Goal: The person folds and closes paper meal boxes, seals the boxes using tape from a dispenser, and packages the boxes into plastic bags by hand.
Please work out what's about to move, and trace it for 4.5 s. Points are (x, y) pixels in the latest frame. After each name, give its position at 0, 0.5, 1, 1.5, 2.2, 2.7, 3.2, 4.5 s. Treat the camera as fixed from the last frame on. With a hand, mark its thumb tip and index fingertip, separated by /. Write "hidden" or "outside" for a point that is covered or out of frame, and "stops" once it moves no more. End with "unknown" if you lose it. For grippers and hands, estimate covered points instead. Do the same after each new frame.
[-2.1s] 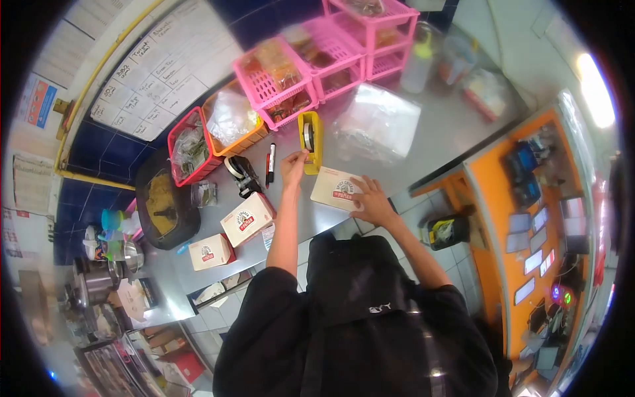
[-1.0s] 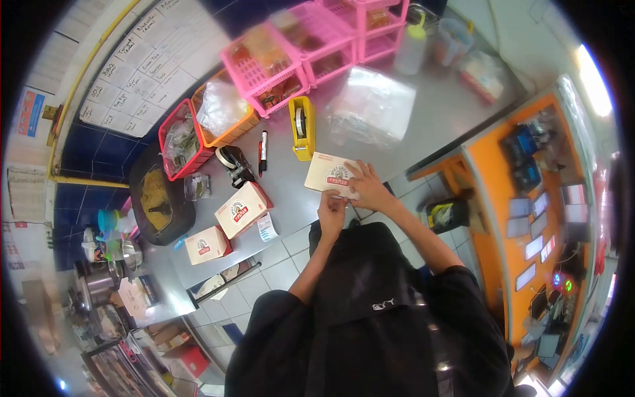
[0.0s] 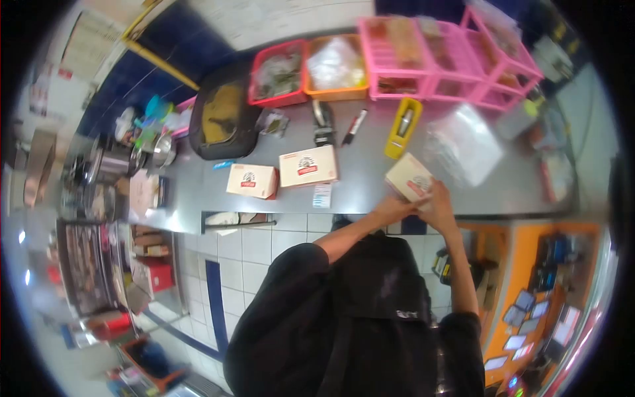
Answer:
large cream and red meal box: (308, 167) (308, 167) (308, 167) (308, 167) (308, 167) (328, 177) (342, 185) (340, 178)
printed paper order slip: (321, 196) (321, 196) (321, 196) (329, 197) (304, 165) (327, 174) (347, 178) (350, 164)
left hand: (416, 215)/(427, 199) (379, 225)/(387, 206) (348, 195)/(347, 192) (332, 200)/(322, 204) (309, 172)/(298, 167) (312, 176)/(305, 168) (339, 187)/(334, 180) (402, 135)/(400, 139)
right hand: (415, 213)/(426, 181) (446, 171)/(446, 169) (456, 154)/(458, 145) (412, 164)/(412, 157) (314, 178)/(305, 157) (329, 188)/(327, 172) (351, 191)/(344, 167) (351, 196)/(352, 172)

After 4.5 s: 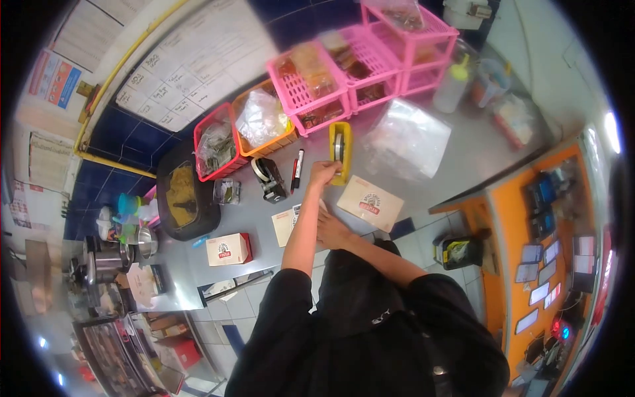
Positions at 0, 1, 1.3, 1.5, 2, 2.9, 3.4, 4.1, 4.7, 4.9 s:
printed paper order slip: (298, 211) (296, 220) (296, 223) (296, 224) (293, 223) (302, 225) stops
large clear plastic bag: hidden hidden hidden hidden hidden (411, 135) (427, 135) (424, 139) (415, 160) (421, 159)
left hand: (338, 162)/(339, 166) (315, 188)/(316, 189) (296, 226)/(293, 218) (302, 223)/(295, 217) (293, 230)/(283, 230) (381, 203)/(379, 200) (423, 159)/(425, 153) (416, 161)/(415, 164) (403, 158)/(406, 152) (409, 154)/(413, 148)
right hand: (311, 238)/(304, 216) (311, 239)/(303, 219) (309, 236)/(298, 211) (309, 236)/(297, 211) (307, 237)/(296, 212) (410, 154)/(411, 153) (434, 145)/(434, 144) (422, 179)/(418, 175) (419, 193)/(418, 192) (421, 188)/(419, 189)

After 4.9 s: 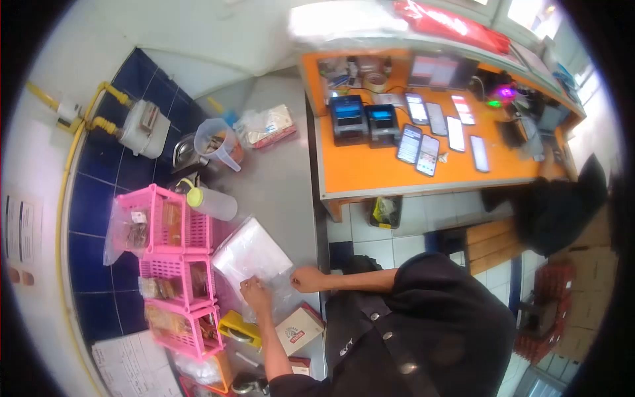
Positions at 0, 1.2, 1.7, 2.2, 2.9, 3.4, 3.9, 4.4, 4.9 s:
large clear plastic bag: (268, 273) (287, 286) (275, 277) (314, 274) (286, 293) (301, 300) (288, 277) (299, 285) (301, 296)
left hand: (260, 281)/(256, 275) (230, 324)/(238, 322) (311, 284)/(311, 287) (292, 280)/(285, 267) (265, 306)/(253, 308) (303, 296)/(298, 294) (292, 284)/(294, 287) (288, 311)/(296, 324) (273, 344)/(279, 356)
right hand: (293, 285)/(294, 284) (318, 243)/(319, 253) (293, 272)/(291, 273) (312, 253)/(307, 253) (283, 271)/(286, 261) (291, 289)/(293, 289) (273, 258)/(271, 250) (305, 246)/(310, 251) (337, 236)/(322, 223)

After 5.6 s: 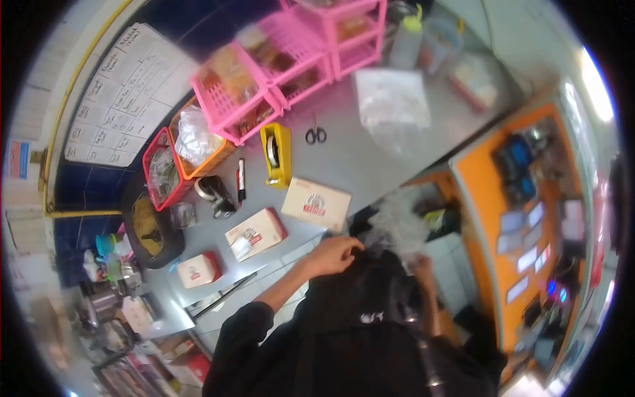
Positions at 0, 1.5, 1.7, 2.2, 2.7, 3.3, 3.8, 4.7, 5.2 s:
large cream and red meal box: (316, 204) (313, 207) (301, 211) (284, 212) (300, 214) hidden hidden (284, 243) (280, 245)
small cream and red meal box: (198, 270) (198, 270) (198, 270) (199, 263) (182, 241) (320, 204) (317, 207) (286, 232) (282, 236)
printed paper order slip: (242, 245) (242, 245) (242, 245) (242, 245) hidden hidden hidden (240, 231) (249, 239)
large clear plastic bag: (397, 226) (284, 248) (313, 199) (298, 206) (320, 208) (306, 205) (316, 208) (295, 232) (290, 235)
left hand: (350, 255)/(354, 246) (316, 196)/(315, 191) (229, 287)/(216, 256) (207, 277)/(196, 256) (214, 272)/(167, 224) (325, 227)/(329, 199) (279, 230)/(263, 221) (239, 231)/(234, 228) (249, 239)/(244, 232)
right hand: (407, 258)/(410, 252) (320, 284)/(331, 280) (361, 172)/(370, 182) (337, 180)/(348, 178) (337, 185)/(352, 174) (343, 190)/(337, 188) (391, 156)/(391, 148) (350, 211)/(349, 205) (338, 217)/(340, 211)

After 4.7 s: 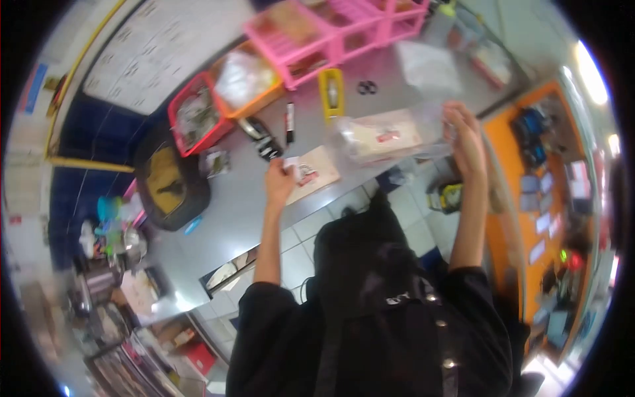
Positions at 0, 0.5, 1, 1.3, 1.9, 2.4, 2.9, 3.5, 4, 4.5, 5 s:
large cream and red meal box: (310, 175) (310, 175) (306, 168) (302, 175) (412, 134) (401, 133) (401, 129) (404, 123) (409, 115) (377, 137) (341, 159)
small cream and red meal box: (385, 133) (382, 135) (384, 134) (398, 130) hidden hidden hidden hidden hidden hidden hidden
printed paper order slip: (293, 169) (308, 173) (313, 172) (289, 172) (409, 133) (401, 137) (410, 134) (413, 121) (414, 112) (385, 134) (347, 153)
large clear plastic bag: (389, 137) (385, 139) (386, 140) (402, 134) (450, 121) (436, 113) (447, 112) (410, 120) (420, 110) (382, 140) (347, 164)
left hand: (292, 168)/(285, 166) (308, 171)/(303, 165) (313, 189)/(308, 162) (309, 188)/(288, 158) (411, 154)/(408, 113) (393, 155)/(394, 119) (403, 155)/(405, 119) (355, 171)/(344, 134) (401, 132)/(385, 133) (313, 153)/(322, 142) (317, 166)/(321, 161)
right hand: (448, 110)/(444, 108) (440, 112)/(439, 110) (423, 126)/(418, 123) (451, 126)/(439, 114) (463, 121)/(455, 97) (454, 120)/(440, 100) (452, 112)/(451, 104) (456, 111)/(453, 105) (433, 96)/(428, 91) (426, 111)/(412, 115) (375, 129)/(363, 135)

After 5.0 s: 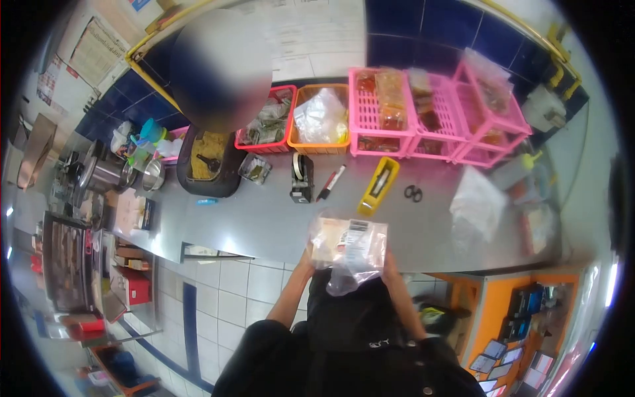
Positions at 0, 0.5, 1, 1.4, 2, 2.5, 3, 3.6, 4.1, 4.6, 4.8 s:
large cream and red meal box: (348, 243) (324, 237) stops
printed paper order slip: (356, 241) (344, 238) (344, 238) (344, 238) hidden hidden hidden hidden hidden hidden hidden
large clear plastic bag: (348, 251) (317, 241) stops
small clear plastic bag: hidden (307, 109) (303, 99) (295, 98) (271, 162) (252, 156) (254, 161) (261, 166) (263, 160) (270, 163) (291, 165)
left hand: (326, 236)/(333, 232) (312, 135)/(311, 137) (313, 118)/(310, 113) (305, 116)/(298, 118) (287, 176)/(291, 156) (262, 153)/(272, 137) (277, 180)/(272, 172) (276, 176)/(278, 178) (275, 179)/(276, 177) (277, 169)/(275, 167) (282, 161)/(283, 163)
right hand: (390, 237)/(380, 234) (329, 264)/(355, 249) (311, 258)/(324, 244) (322, 229)/(330, 218) (297, 160)/(295, 164) (275, 175)/(282, 166) (286, 178)/(282, 182) (290, 177)/(290, 177) (283, 177)/(284, 177) (309, 172)/(304, 177) (333, 173)/(326, 179)

